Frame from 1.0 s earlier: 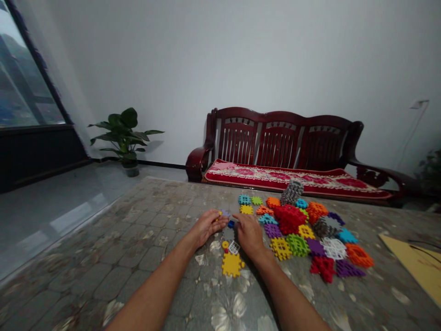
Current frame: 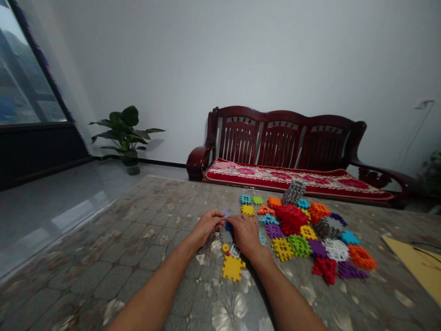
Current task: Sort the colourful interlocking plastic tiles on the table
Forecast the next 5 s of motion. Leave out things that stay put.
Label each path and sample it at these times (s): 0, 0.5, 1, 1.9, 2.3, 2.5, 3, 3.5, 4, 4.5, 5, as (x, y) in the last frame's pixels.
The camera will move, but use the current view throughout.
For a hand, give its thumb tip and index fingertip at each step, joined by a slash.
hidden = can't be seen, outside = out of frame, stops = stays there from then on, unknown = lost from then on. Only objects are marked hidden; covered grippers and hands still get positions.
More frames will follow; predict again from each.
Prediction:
tiny yellow connector pegs: hidden hidden (228, 218) (241, 231) (239, 232) (243, 229) (261, 271) stops
left hand: (226, 220)/(224, 216) (224, 219)/(223, 216) (222, 206)/(228, 209) (238, 212)/(245, 213) (236, 212)/(243, 213) (228, 208)/(233, 208) (203, 212)/(206, 209) (204, 213)/(207, 211) (204, 214)/(208, 212) (206, 220)/(212, 217) (206, 218)/(211, 216)
right hand: (233, 225)/(227, 222) (236, 227)/(230, 226) (232, 221)/(225, 214) (236, 229)/(231, 227) (234, 228)/(231, 228) (239, 226)/(236, 226) (262, 253)/(257, 253) (258, 253)/(251, 243) (257, 254)/(252, 252) (248, 259)/(240, 254) (247, 263)/(238, 260)

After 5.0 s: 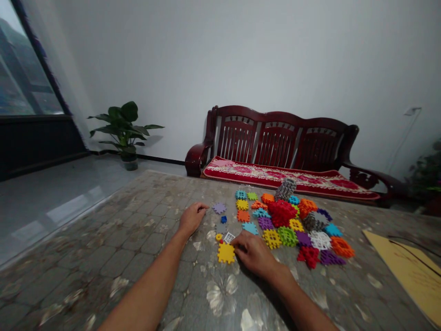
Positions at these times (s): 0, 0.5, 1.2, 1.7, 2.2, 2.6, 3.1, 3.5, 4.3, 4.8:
small yellow wheel with red centre: (219, 237) (219, 237) (218, 236) (220, 237) (242, 231) (255, 236) hidden hidden hidden hidden
tiny yellow connector peg: (236, 250) (247, 241) hidden hidden hidden hidden hidden hidden hidden hidden
right hand: (239, 250)/(231, 248) (254, 244)/(244, 238) (217, 239)/(221, 234) (223, 239)/(221, 234) (246, 236)/(242, 231) (260, 240)/(256, 236) (252, 238)/(250, 234) (242, 238)/(235, 234) (236, 240)/(230, 234) (238, 239)/(232, 232)

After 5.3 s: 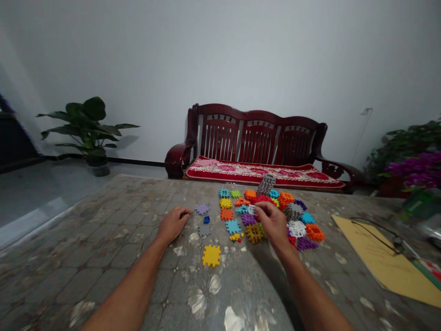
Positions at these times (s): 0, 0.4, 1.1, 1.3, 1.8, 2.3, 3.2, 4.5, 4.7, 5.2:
white lattice tile: (252, 210) (296, 218) (296, 228) stops
small blue block: (206, 220) (206, 220) (206, 220) (206, 220) (206, 220) (207, 219) (222, 240) (219, 237) stops
grey square tile: (204, 230) (204, 230) (204, 230) (204, 230) (204, 230) (204, 230) hidden (201, 221) stops
left hand: (187, 215)/(191, 215) (187, 215)/(191, 214) (187, 215)/(191, 214) (187, 215)/(191, 214) (192, 215)/(196, 213) (205, 223)/(209, 218) (224, 234)/(219, 241) (200, 224)/(203, 215) (197, 215)/(199, 209) (202, 221)/(207, 212)
right hand: (257, 209)/(254, 208) (299, 216)/(299, 216) (310, 219)/(310, 213) (288, 214)/(286, 210) (230, 228)/(221, 225) (243, 221)/(235, 218) (240, 224)/(231, 222) (238, 225)/(230, 223) (238, 225)/(230, 223) (241, 225)/(232, 218)

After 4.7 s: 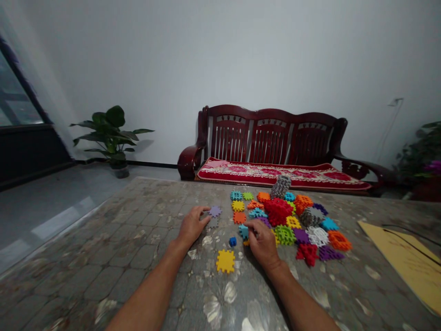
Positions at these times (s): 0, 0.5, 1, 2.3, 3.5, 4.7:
yellow square tile: (225, 261) (225, 261) (225, 261) (225, 261) (227, 260) (235, 204)
lavender square tile: (215, 211) (217, 211) (217, 211) (228, 215) stops
grey square tile: (213, 222) (229, 228) stops
left hand: (210, 218)/(211, 211) (215, 224)/(219, 214) (210, 216)/(214, 209) (210, 227)/(219, 213) (220, 273)/(224, 249) (230, 209)/(231, 203)
right hand: (252, 230)/(244, 227) (255, 229)/(245, 221) (251, 232)/(241, 224) (255, 230)/(245, 225) (239, 244)/(232, 238) (250, 231)/(243, 230)

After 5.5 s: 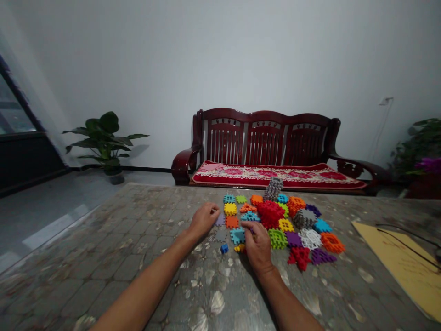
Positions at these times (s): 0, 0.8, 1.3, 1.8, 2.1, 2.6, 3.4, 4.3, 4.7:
left hand: (219, 212)/(219, 214) (230, 249)/(233, 252) (210, 234)/(214, 234) (209, 238)/(213, 233) (210, 236)/(213, 233) (205, 238)/(211, 235) (204, 236)/(208, 226) stops
right hand: (248, 230)/(240, 227) (251, 227)/(246, 223) (258, 226)/(251, 222) (238, 241)/(228, 235) (251, 244)/(239, 237) (255, 247)/(244, 239) (251, 256)/(241, 258) (251, 266)/(240, 269) (250, 263)/(239, 267)

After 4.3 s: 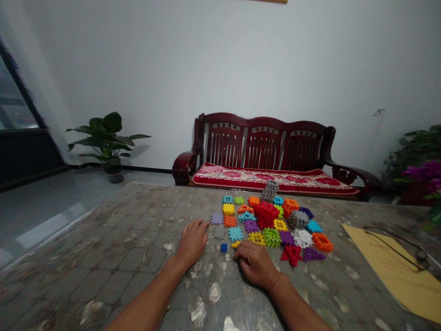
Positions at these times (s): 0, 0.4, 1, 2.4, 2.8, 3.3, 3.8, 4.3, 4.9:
right hand: (246, 261)/(236, 263) (245, 259)/(236, 261) (245, 259)/(235, 261) (244, 257)/(235, 259) (244, 257)/(235, 258) (246, 258)/(236, 256) (246, 249)/(238, 244) (242, 250)/(237, 249) (248, 253)/(242, 257)

